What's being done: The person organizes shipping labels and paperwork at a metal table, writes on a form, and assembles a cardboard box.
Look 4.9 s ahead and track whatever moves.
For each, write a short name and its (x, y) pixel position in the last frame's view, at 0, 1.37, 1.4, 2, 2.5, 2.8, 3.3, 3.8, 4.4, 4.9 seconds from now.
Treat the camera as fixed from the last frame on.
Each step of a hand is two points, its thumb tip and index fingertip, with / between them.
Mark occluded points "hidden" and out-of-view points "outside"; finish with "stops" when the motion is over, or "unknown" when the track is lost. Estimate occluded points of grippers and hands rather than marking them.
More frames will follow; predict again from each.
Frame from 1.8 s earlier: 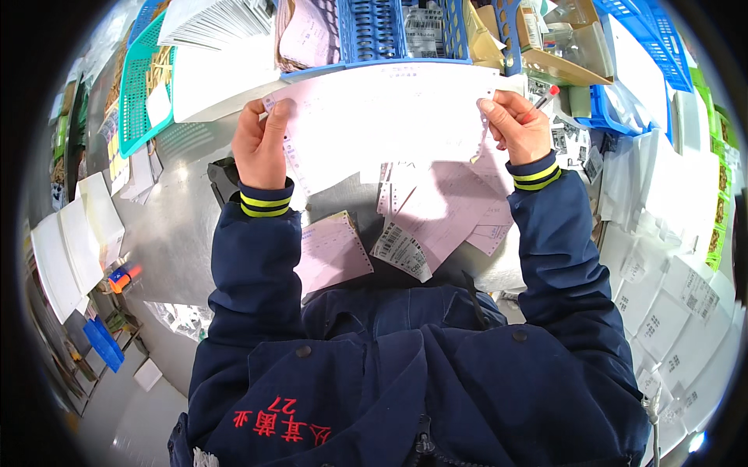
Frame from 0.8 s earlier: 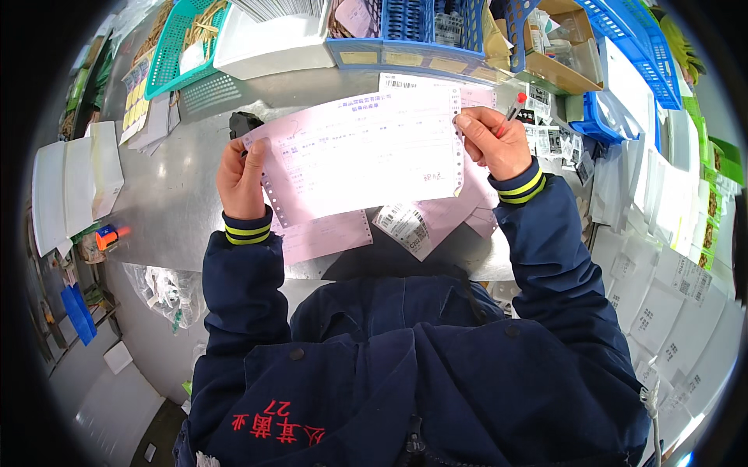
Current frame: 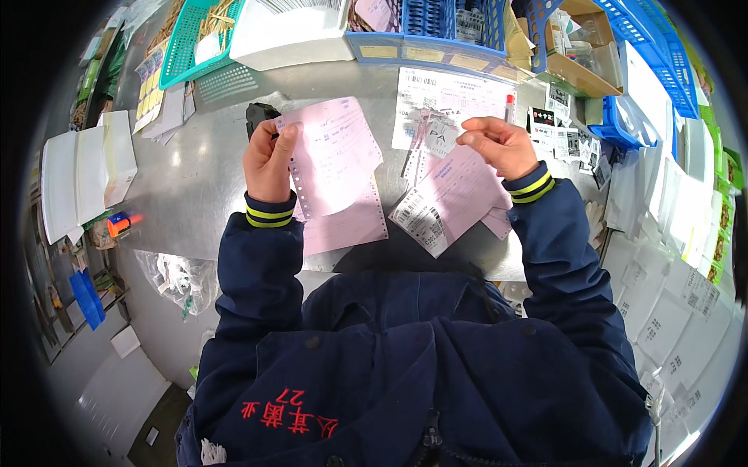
pink printed form with red writing: (330, 154) (458, 85) (459, 85) (458, 93) (461, 87) (458, 103) (462, 73) (462, 73) hidden hidden
stack of pink forms and shipping labels: (450, 152) (483, 143) (484, 143) (490, 160) (485, 151) (493, 151) (475, 119) (458, 115) stops
pink form with barcode shipping label: (446, 204) (446, 204) (446, 204) (446, 204) (446, 204) (446, 204) (446, 204) (448, 196) (473, 148) (462, 136)
pink form with yellow carbon copy: (341, 229) (341, 229) (341, 229) (341, 229) (341, 229) (341, 229) (341, 229) (341, 229) (341, 229) (337, 213)
red pen with clear barrel: (508, 114) (552, 88) (551, 88) (552, 91) (552, 94) (541, 93) (553, 97) (498, 155) (540, 170) (488, 177)
left hand: (289, 128)/(293, 128) (439, 148)/(420, 134) (439, 150)/(422, 138) (444, 182)/(452, 170) (446, 155)/(437, 133) (454, 160)/(449, 145) (422, 110)/(414, 94) (411, 212)/(405, 187) (426, 196)/(416, 168) (297, 237)/(281, 228)
right hand: (470, 137)/(464, 130) (518, 90)/(519, 90) (517, 90)/(519, 92) (520, 94)/(526, 104) (518, 96)/(526, 106) (513, 105)/(517, 110) (542, 93)/(548, 82) (485, 172)/(489, 164) (530, 160)/(536, 161) (483, 153)/(460, 164)

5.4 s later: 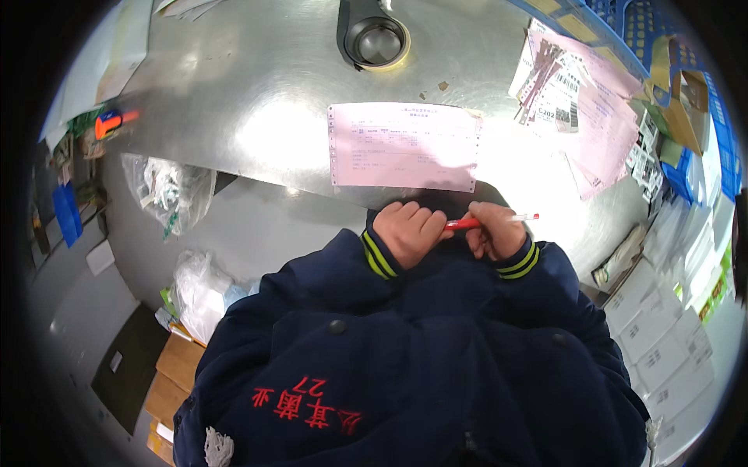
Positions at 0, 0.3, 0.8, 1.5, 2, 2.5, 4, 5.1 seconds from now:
red pen with clear barrel: (493, 221) (539, 224) (489, 219) (452, 187) (481, 205) (431, 395) (486, 231) (461, 222)
red pen cap: (452, 225) (387, 233) (386, 215) (410, 216) (410, 216) (409, 214) (421, 226) (420, 225)
left hand: (445, 230)/(439, 220) (380, 241)/(374, 250) (379, 220)/(384, 223) (402, 219)/(399, 210) (399, 220)/(398, 210) (400, 218)/(402, 207) (418, 233)/(426, 224) (417, 234)/(423, 222)
right hand: (478, 203)/(467, 227) (534, 207)/(520, 228) (472, 207)/(466, 198) (426, 176)/(428, 170) (452, 188)/(445, 181) (409, 398)/(397, 413) (474, 203)/(460, 227) (437, 203)/(427, 222)

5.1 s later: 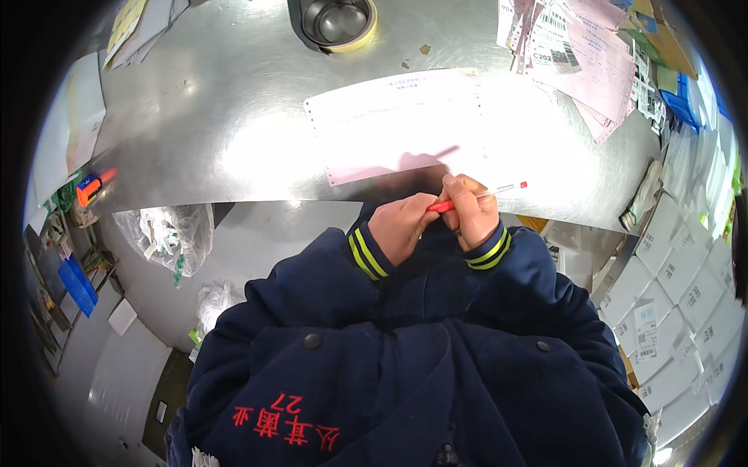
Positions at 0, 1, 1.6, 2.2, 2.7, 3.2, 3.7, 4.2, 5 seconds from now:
pink form with yellow carbon copy: (395, 123) (418, 121) (467, 57) hidden hidden hidden hidden hidden hidden
red pen with clear barrel: (482, 194) (510, 96) (556, 39) (644, 58) (649, 69) (660, 81) hidden hidden hidden
left hand: (436, 219)/(440, 203) (357, 117)/(344, 65) (403, 66)/(389, 55) unknown
right hand: (450, 180)/(444, 203) (483, 115)/(500, 110) (529, 52)/(521, 56) (625, 37)/(612, 37) (632, 50)/(620, 49) (652, 62)/(635, 54) (622, 277)/(607, 260) (526, 345)/(519, 339) (472, 355)/(474, 330)

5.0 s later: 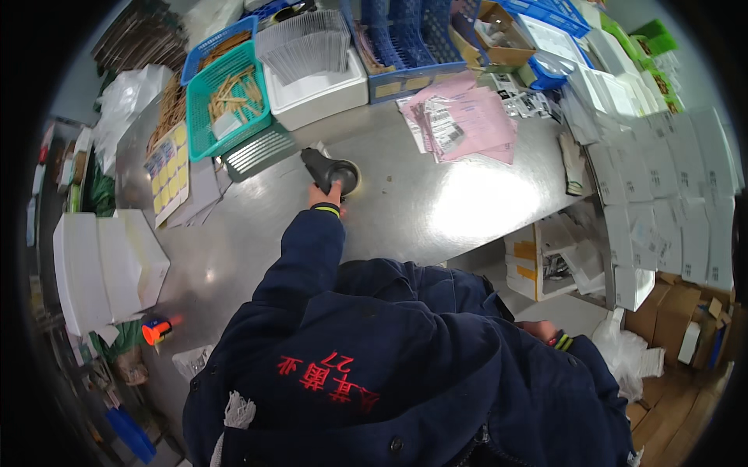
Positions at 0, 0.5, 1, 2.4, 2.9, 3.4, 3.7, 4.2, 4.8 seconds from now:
black tape dispenser with tape roll: (333, 174) (373, 141) stops
left hand: (337, 183)/(321, 184) (367, 155)/(350, 152) (350, 181)/(336, 169) (722, 204)/(724, 185) (720, 220)/(730, 200) (557, 286)/(565, 262) (403, 377)/(388, 365) (349, 455)/(343, 451) outside
right hand: (515, 337)/(509, 325) (529, 340)/(520, 343) (512, 329)/(512, 322) (724, 267)/(717, 260) unknown

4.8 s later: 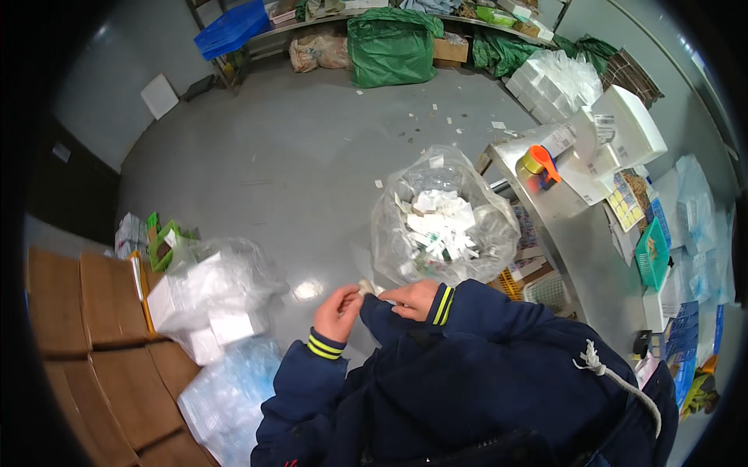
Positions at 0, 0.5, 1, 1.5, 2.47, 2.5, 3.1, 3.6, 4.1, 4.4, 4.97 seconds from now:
clear plastic bag of white foam boxes: (555, 88) (555, 88) (555, 88) (555, 88) (555, 88) (555, 88) (566, 83) (580, 82) (600, 105) (605, 107) (608, 85)
left hand: (359, 302)/(357, 289) (264, 194)/(266, 185) (353, 80)/(360, 77) (408, 66)/(411, 68) (520, 57)/(522, 55) (521, 57)/(522, 55) (539, 59)/(541, 54) (549, 64)/(550, 68) (586, 91)/(588, 92) (592, 94)/(594, 96) (571, 57)/(572, 58)
right hand: (397, 309)/(383, 296) (339, 161)/(332, 142) (377, 102)/(387, 91) (459, 62)/(461, 59) (553, 81)/(559, 83) (556, 81)/(562, 83) (580, 86)/(584, 81) (610, 100)/(611, 102) (627, 141)/(629, 145) (615, 141)/(617, 145) (580, 73)/(580, 74)

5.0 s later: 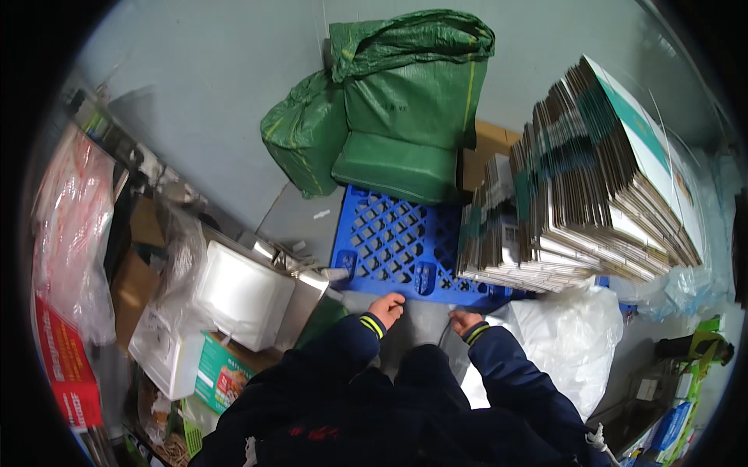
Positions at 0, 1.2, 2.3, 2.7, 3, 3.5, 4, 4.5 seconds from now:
green woven sack: (409, 76) (412, 11) outside outside (383, 52) outside stops
flat dark green cardboard box blanks: hidden (416, 17) (415, 20) (414, 12) (414, 23) outside outside outside
left hand: (400, 309)/(403, 301) outside (382, 18)/(385, 16) (354, 4)/(356, 2) (352, 11)/(354, 8) outside outside outside
right hand: (455, 323)/(452, 313) (434, 64)/(434, 65) (433, 9)/(438, 9) outside (460, 56)/(471, 55) outside outside outside

